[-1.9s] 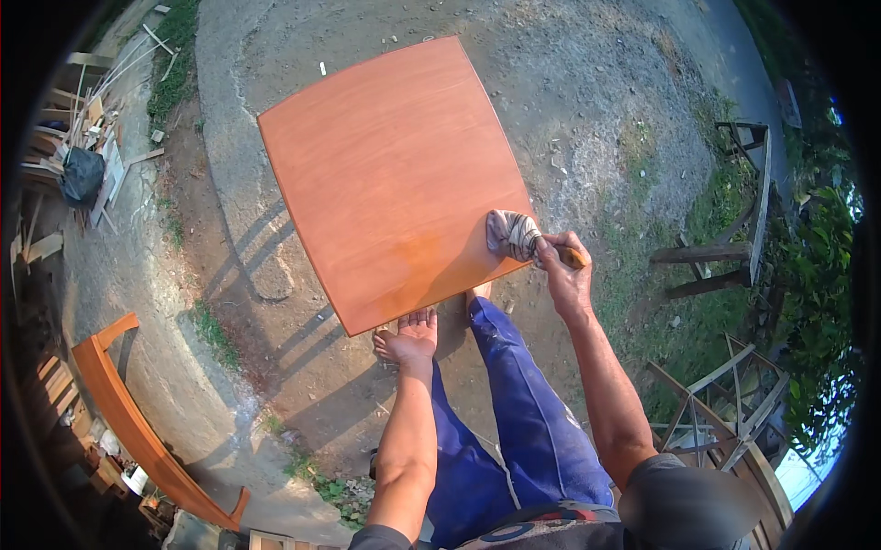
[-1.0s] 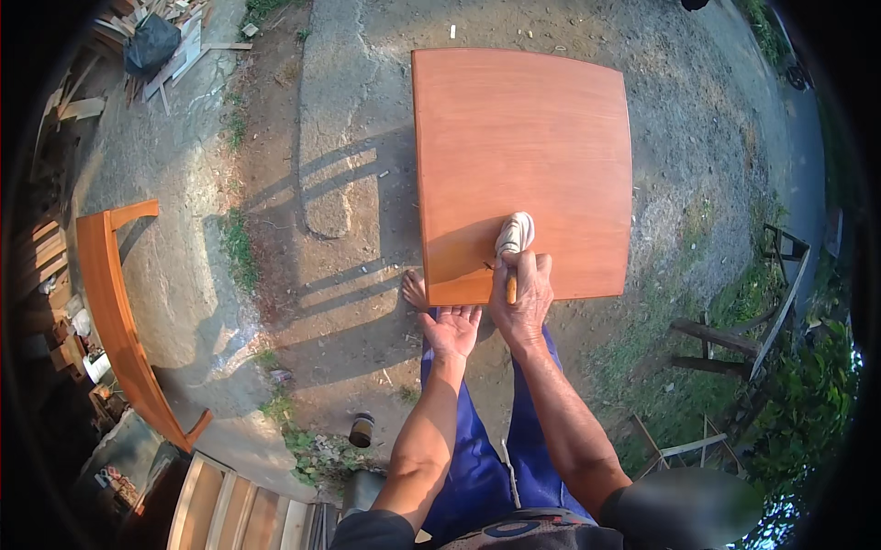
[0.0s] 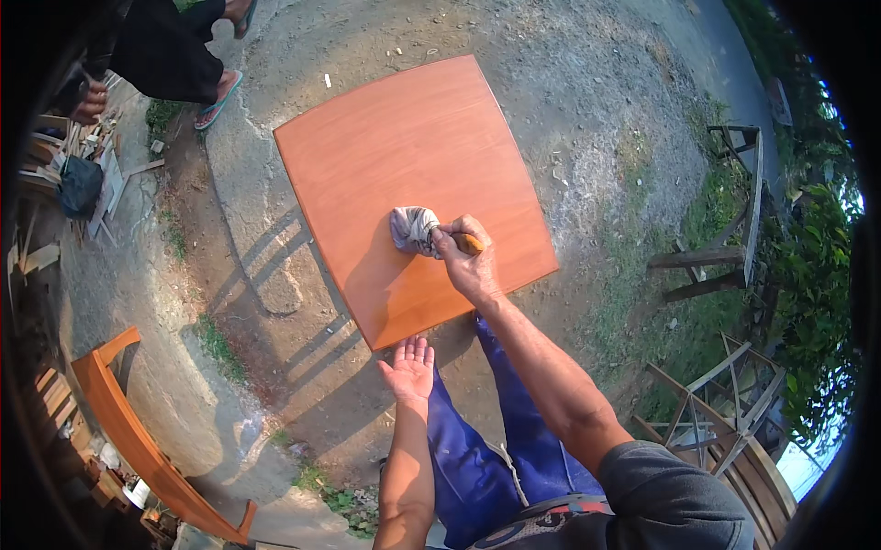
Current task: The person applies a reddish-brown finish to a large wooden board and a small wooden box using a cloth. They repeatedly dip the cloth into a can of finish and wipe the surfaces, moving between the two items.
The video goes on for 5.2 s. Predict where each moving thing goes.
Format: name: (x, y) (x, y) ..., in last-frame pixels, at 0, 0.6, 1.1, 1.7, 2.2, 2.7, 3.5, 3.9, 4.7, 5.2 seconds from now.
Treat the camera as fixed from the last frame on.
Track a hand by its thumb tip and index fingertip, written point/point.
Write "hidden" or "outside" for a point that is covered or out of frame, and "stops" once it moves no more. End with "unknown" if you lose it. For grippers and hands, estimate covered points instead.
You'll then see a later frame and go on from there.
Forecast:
cloth-wrapped brush with orange handle: (424, 232) (574, 209) (344, 301) (356, 229) (558, 154) (433, 255) (527, 130) (364, 179) (338, 172) (528, 95)
left hand: (371, 363)/(402, 336) (421, 391)/(409, 384) (426, 395)/(409, 385) (419, 391)/(405, 384) (427, 384)/(411, 378) (423, 386)/(405, 378) (428, 383)/(410, 377) (425, 383)/(406, 376) (415, 384)/(395, 377) (428, 379)/(406, 372)
right hand: (432, 236)/(438, 237) (568, 220)/(576, 217) (340, 332)/(344, 323) (373, 222)/(379, 224) (564, 160)/(568, 159) (417, 288)/(422, 280) (537, 127)/(541, 128) (357, 207)/(355, 194) (349, 161)/(354, 164) (533, 92)/(539, 92)

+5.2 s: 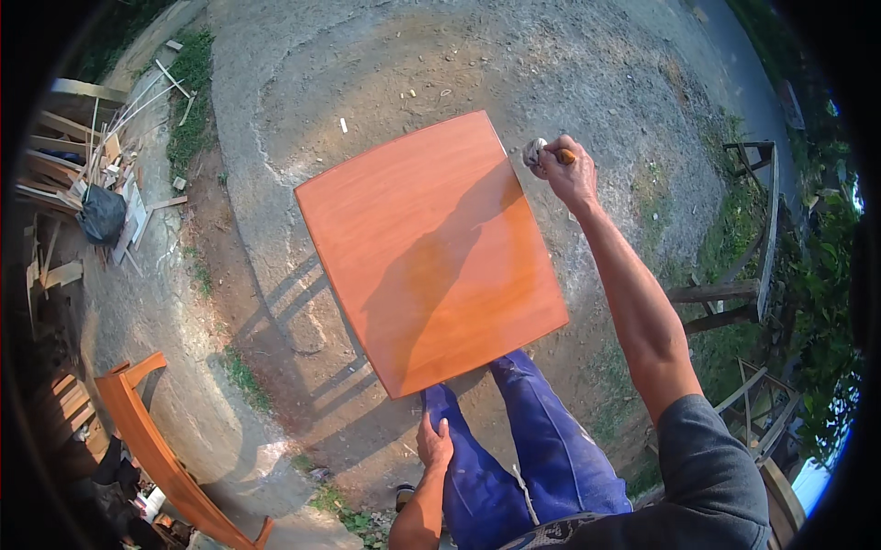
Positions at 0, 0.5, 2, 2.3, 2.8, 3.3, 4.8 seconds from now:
cloth-wrapped brush with orange handle: (541, 155) (433, 224) (501, 140) (353, 193) (289, 224) (494, 138) (329, 188)
left hand: (443, 421)/(423, 414) (428, 419)/(410, 410) (424, 416)/(405, 408) stops
right hand: (546, 153)/(552, 151) (419, 247)/(421, 238) (496, 149)/(501, 145) (345, 223)/(344, 205) (291, 220)/(298, 220) (507, 126)/(509, 128) (337, 174)/(343, 174)

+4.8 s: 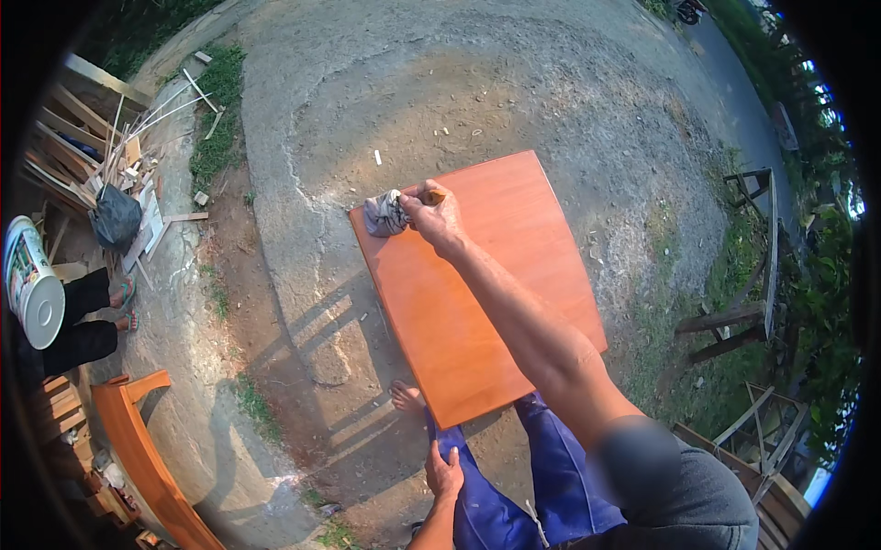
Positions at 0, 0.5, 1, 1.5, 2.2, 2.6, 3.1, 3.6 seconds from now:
cloth-wrapped brush with orange handle: (392, 212) (525, 162) (576, 167) (666, 339) (641, 416) (632, 449) (645, 439) (653, 454)
left hand: (456, 450)/(434, 443) (460, 449)/(437, 443) (458, 451)/(435, 446) (455, 492)/(442, 490) (466, 501)/(458, 489) (447, 533)/(444, 525) (442, 520)/(440, 515) (505, 490)/(503, 484)
right hand: (402, 198)/(407, 199) (539, 148)/(541, 151) (581, 172)/(587, 170) (657, 327)/(660, 332) (639, 408)/(647, 402) (628, 441)/(638, 438) (645, 434)/(651, 429) (653, 446)/(657, 440)

